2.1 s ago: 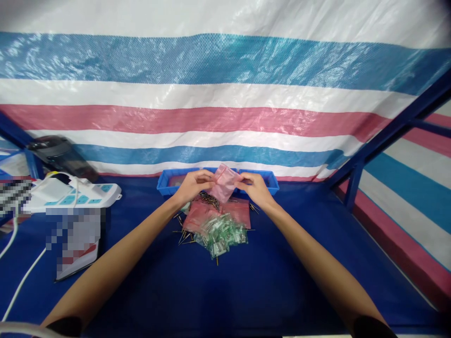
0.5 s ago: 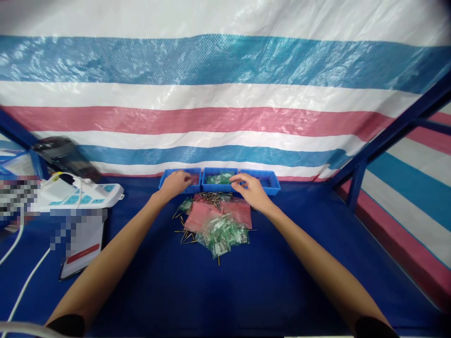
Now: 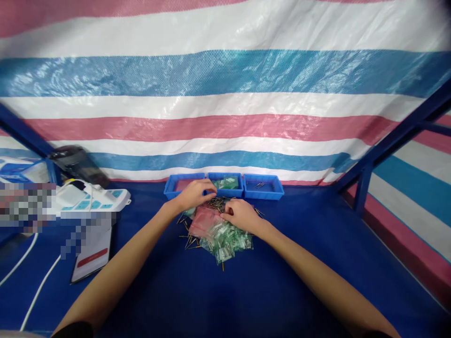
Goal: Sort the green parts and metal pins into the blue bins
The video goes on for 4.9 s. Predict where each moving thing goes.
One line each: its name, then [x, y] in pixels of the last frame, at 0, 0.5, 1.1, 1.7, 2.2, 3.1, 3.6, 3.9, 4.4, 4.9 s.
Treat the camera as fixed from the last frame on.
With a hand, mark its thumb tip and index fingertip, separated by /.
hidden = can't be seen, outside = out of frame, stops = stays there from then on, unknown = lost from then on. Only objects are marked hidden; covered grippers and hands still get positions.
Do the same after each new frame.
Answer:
thin metal pin: hidden hidden hidden [226, 204] [223, 199] [225, 191] [227, 189] [227, 189] [225, 189] [229, 187]
left hand: [215, 192]/[216, 194] [221, 199]/[221, 200] [221, 197]/[222, 199] [221, 196]/[222, 199] [222, 198]/[221, 200] [223, 191]/[222, 194] [224, 192]/[224, 188] [225, 193]/[224, 192] [223, 188]/[222, 190] [224, 192]/[225, 181]
right hand: [222, 215]/[227, 216] [222, 214]/[225, 215] [225, 212]/[225, 211] [230, 207]/[227, 208] [228, 200]/[226, 202] [230, 191]/[230, 193] [231, 188]/[231, 197] [231, 189]/[232, 199] [229, 193]/[229, 191] [234, 187]/[233, 194]

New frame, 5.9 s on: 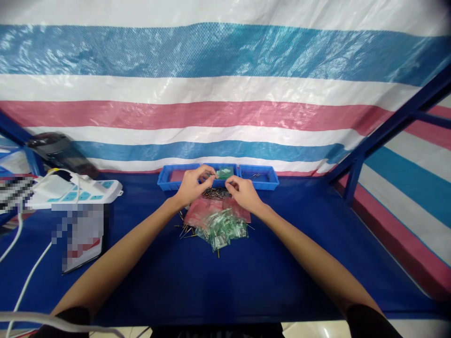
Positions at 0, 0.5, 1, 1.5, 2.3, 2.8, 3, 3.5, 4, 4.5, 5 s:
right hand: [227, 185]/[225, 186] [227, 181]/[225, 179] [224, 184]/[223, 184] [230, 178]/[229, 184] [231, 176]/[230, 184] [230, 179]/[229, 186] [229, 179]/[228, 186] [227, 180]/[226, 186] [225, 183]/[225, 192] [225, 183]/[222, 182] [228, 180]/[227, 186]

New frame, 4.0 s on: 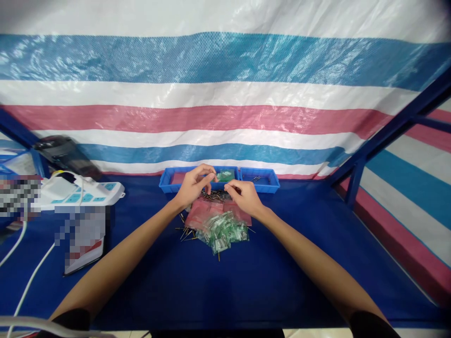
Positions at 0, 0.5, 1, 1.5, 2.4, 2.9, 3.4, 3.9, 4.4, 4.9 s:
left hand: [215, 175]/[216, 174] [218, 179]/[221, 170] [220, 180]/[222, 175] [221, 183]/[220, 183] [215, 174]/[218, 172] [221, 182]/[220, 176] [220, 180]/[221, 177] [221, 182]/[219, 181] [216, 176]/[218, 174] [220, 181]/[223, 173]
right hand: [225, 186]/[225, 194] [226, 186]/[223, 184] [228, 183]/[228, 189] [229, 181]/[230, 191] [225, 187]/[226, 196] [224, 188]/[222, 186] [226, 186]/[225, 193] [226, 186]/[225, 193] [224, 189]/[224, 196] [224, 187]/[222, 186]

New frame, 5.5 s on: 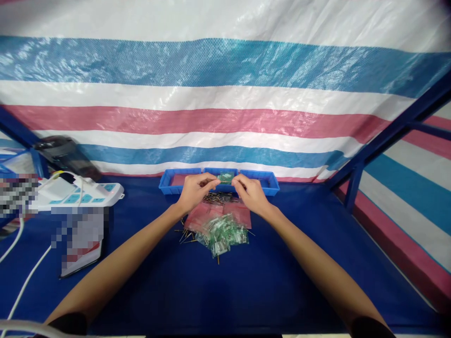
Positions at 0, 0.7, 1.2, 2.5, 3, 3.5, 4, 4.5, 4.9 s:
thin metal pin: hidden hidden [230, 193] [225, 186] stops
left hand: [220, 182]/[218, 184] [217, 179]/[204, 196] [210, 177]/[218, 191] [222, 185]/[221, 184] [214, 175]/[219, 172] [222, 185]/[222, 177] [222, 187]/[220, 182] [223, 187]/[221, 186] [223, 187]/[221, 186]
right hand: [234, 181]/[231, 186] [236, 199]/[235, 198] [233, 195]/[231, 196] [227, 188]/[225, 193] [228, 188]/[228, 193] [226, 190]/[226, 191] [232, 184]/[231, 186] stops

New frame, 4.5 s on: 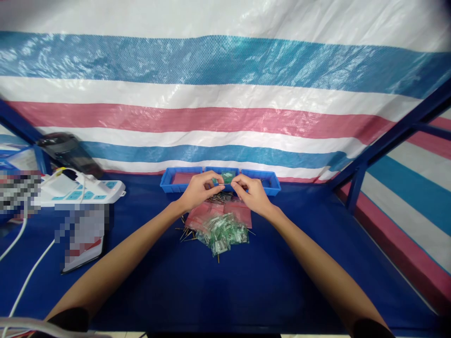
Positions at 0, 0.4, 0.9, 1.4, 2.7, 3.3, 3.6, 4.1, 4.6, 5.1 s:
left hand: [224, 187]/[222, 185] [224, 187]/[222, 185] [225, 188]/[223, 186] [224, 187]/[223, 185] [223, 185]/[227, 175] [224, 185]/[225, 184] [219, 179]/[223, 178] [219, 177]/[225, 173] [222, 184]/[226, 178] [225, 188]/[228, 182]

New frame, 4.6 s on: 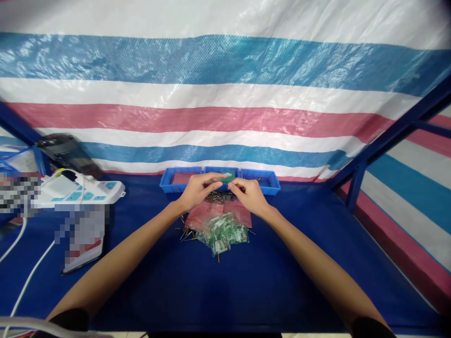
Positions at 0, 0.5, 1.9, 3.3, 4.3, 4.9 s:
thin metal pin: hidden hidden hidden [252, 205] [228, 183] [227, 192]
left hand: [222, 184]/[226, 178] [225, 188]/[228, 182] [219, 180]/[215, 190] [217, 177]/[209, 193] [223, 185]/[225, 183] [222, 181]/[225, 181]
right hand: [229, 185]/[230, 192] [231, 182]/[232, 191] [235, 181]/[234, 188] [251, 205]/[254, 207] [233, 183]/[231, 183] [229, 192]/[228, 198]

